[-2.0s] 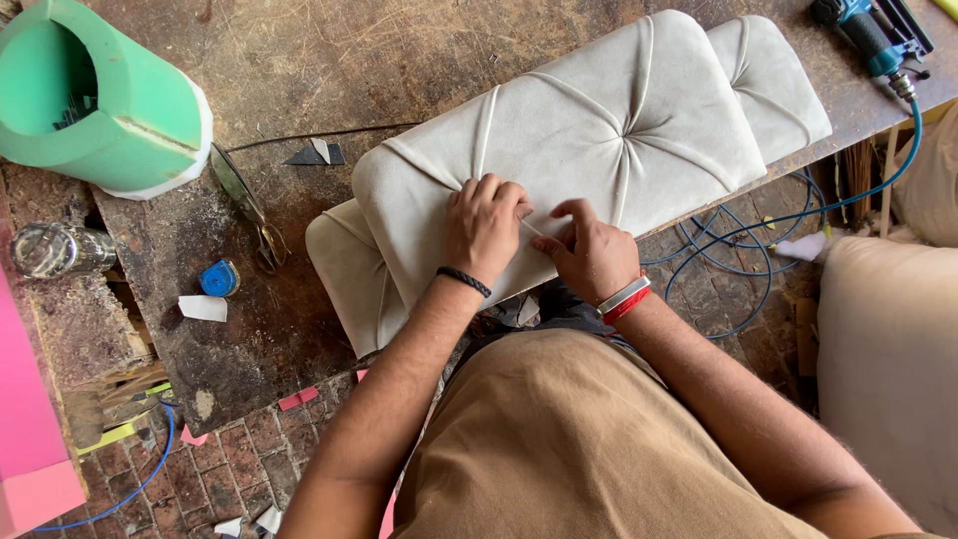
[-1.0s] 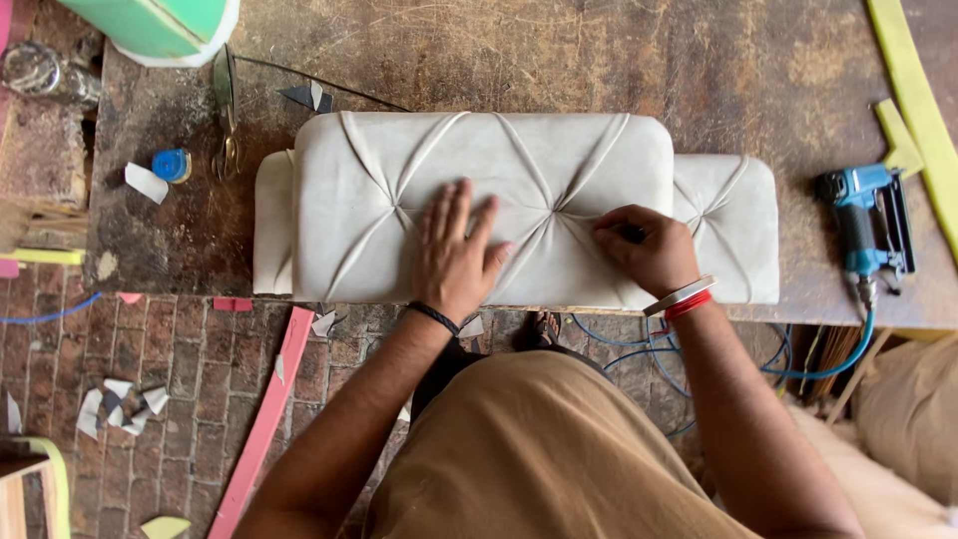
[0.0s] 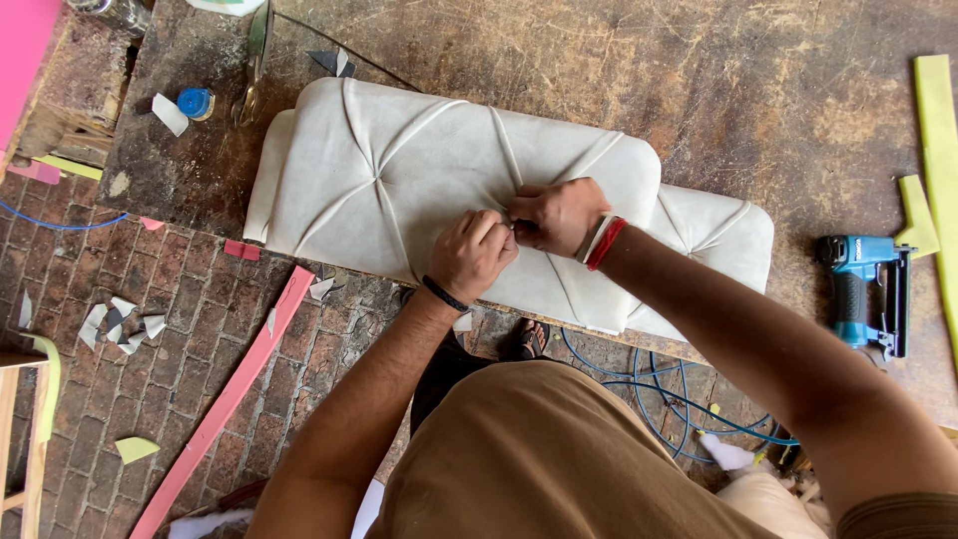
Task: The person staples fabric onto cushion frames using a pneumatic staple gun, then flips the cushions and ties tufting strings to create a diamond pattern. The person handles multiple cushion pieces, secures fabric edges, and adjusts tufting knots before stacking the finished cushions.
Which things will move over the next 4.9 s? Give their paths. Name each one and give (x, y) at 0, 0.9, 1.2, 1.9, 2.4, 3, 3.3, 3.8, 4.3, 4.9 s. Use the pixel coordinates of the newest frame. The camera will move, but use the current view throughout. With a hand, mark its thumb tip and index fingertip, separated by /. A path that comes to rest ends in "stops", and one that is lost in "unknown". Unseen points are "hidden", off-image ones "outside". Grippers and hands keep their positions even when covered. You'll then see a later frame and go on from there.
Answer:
left hand: (505, 230)/(494, 236) (509, 244)/(509, 241) (516, 245)/(522, 236) (543, 246)/(540, 240) (353, 186)/(333, 148) (335, 223)/(323, 227) (330, 218)/(314, 221) (379, 207)/(350, 155) (396, 146)/(378, 96) (373, 178)/(340, 127)
right hand: (515, 236)/(520, 219) (525, 230)/(538, 218) (554, 270)/(569, 246) (553, 257)/(564, 251) (550, 231)/(559, 232) (340, 221)/(330, 206) (353, 210)/(348, 197) (386, 206)/(405, 139) (411, 199)/(414, 156) (522, 207)/(558, 159)

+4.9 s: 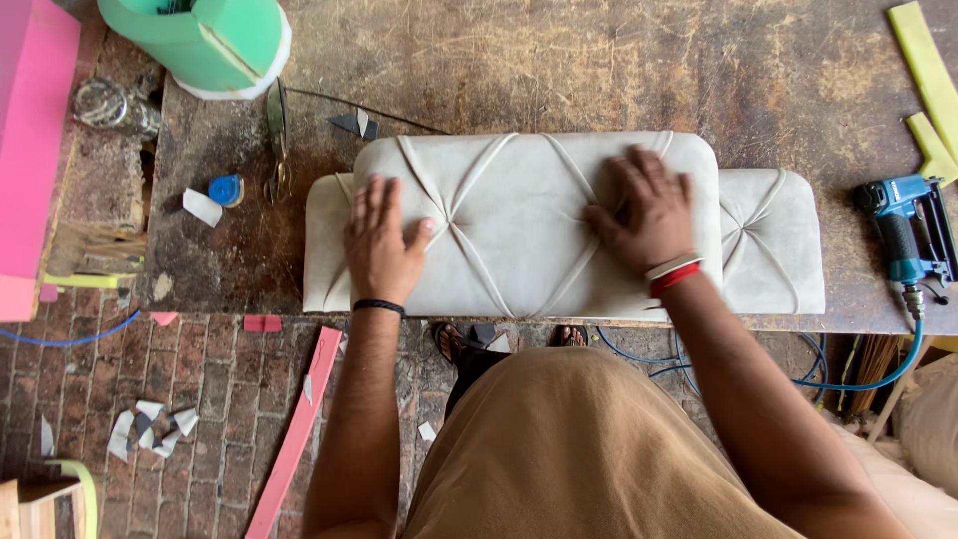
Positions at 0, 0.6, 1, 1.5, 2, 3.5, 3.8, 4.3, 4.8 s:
stack of short cream tufted cushions: (536, 225) (526, 222) (541, 230) (542, 216) (492, 228) outside outside outside outside
left hand: (430, 219)/(390, 177) (331, 239)/(340, 247) (353, 242)/(366, 243) (351, 245)/(380, 238) (312, 332)/(342, 312) outside outside outside outside
right hand: (585, 215)/(611, 164) (705, 202)/(687, 204) (750, 215)/(696, 243) (733, 180)/(695, 182) (686, 162)/(652, 167) outside outside outside outside

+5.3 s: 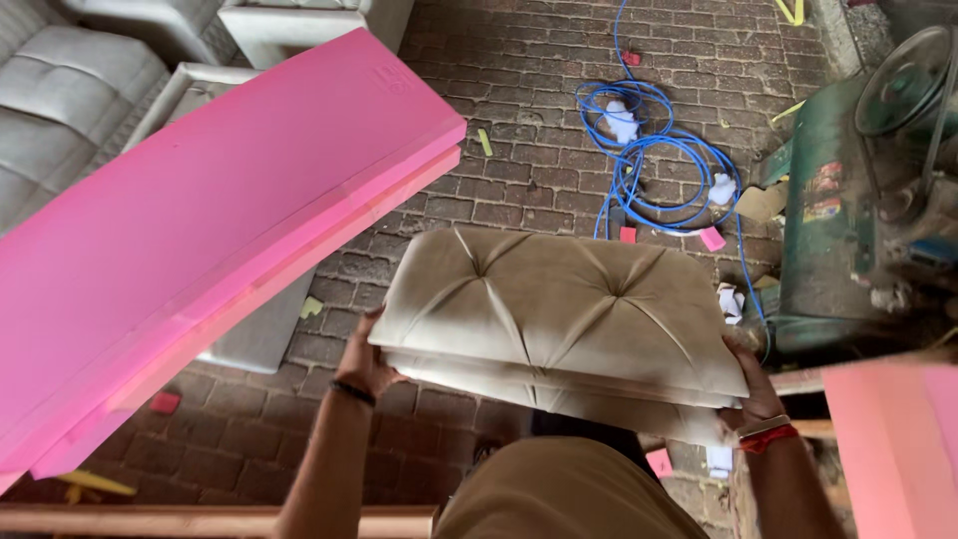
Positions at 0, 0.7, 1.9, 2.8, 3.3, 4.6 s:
stack of short cream tufted cushions: (554, 323) (518, 62) outside outside outside hidden
left hand: (379, 311)/(402, 306) (395, 58)/(412, 72) outside outside outside (490, 27)/(490, 40)
right hand: (733, 340)/(706, 336) (635, 24)/(621, 40) outside outside outside (374, 48)/(377, 54)

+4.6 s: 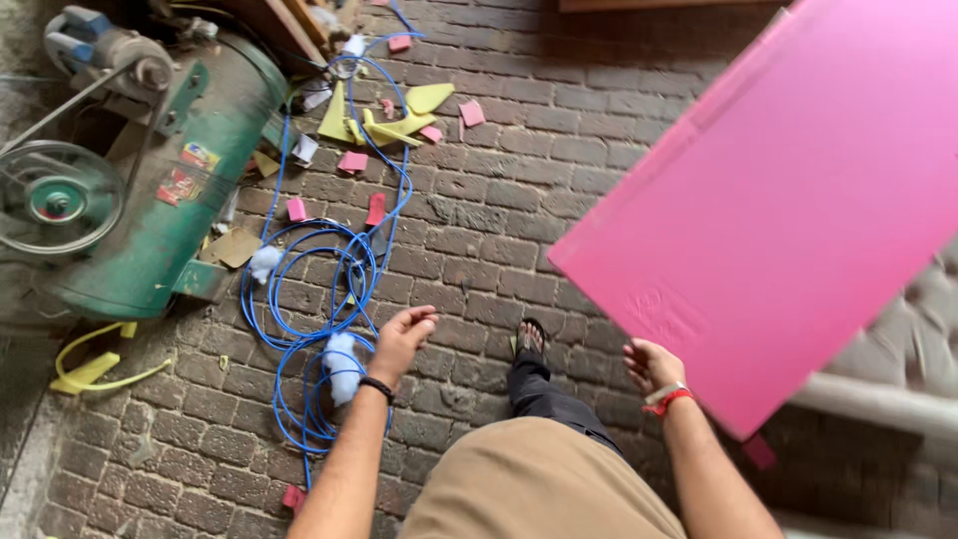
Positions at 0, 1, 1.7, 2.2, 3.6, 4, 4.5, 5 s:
left hand: (433, 317)/(437, 306) outside outside outside outside outside outside outside
right hand: (631, 327)/(626, 329) outside outside outside outside outside outside outside

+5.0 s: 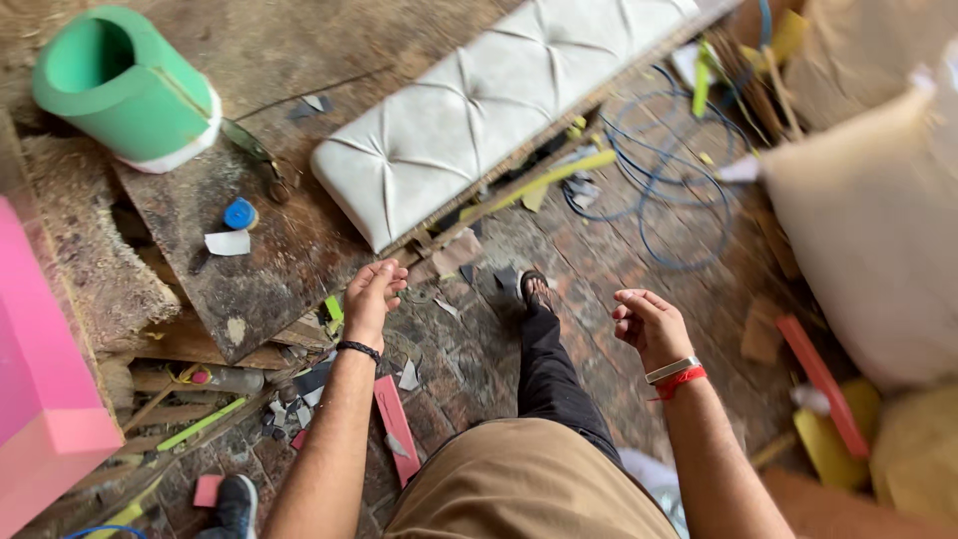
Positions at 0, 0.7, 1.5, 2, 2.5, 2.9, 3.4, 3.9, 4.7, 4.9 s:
long cream tufted cushion: (509, 87) (525, 46) (442, 90) (257, 523) outside outside outside outside outside outside
left hand: (388, 266)/(396, 266) (341, 227)/(369, 236) (274, 416)/(288, 399) outside outside outside outside outside outside outside
right hand: (627, 296)/(621, 298) (562, 110)/(565, 127) (511, 139)/(477, 152) (355, 417)/(309, 438) outside outside outside outside outside outside

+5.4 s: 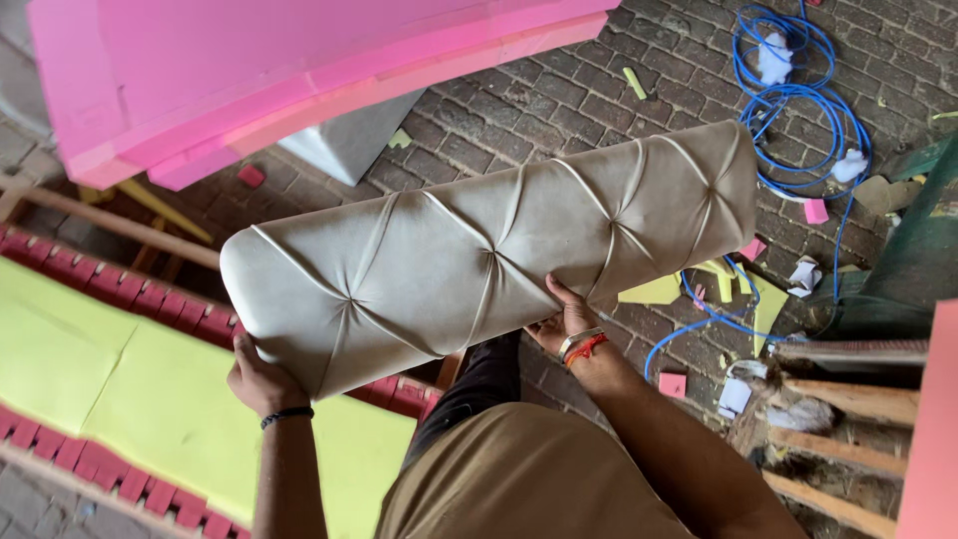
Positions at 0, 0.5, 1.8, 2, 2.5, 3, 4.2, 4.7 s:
long cream tufted cushion: (506, 255) (616, 0) outside outside outside outside outside outside
left hand: (240, 337)/(272, 338) (373, 69)/(388, 88) outside outside outside outside outside outside
right hand: (552, 277)/(543, 281) (636, 81)/(623, 108) outside outside outside outside outside outside

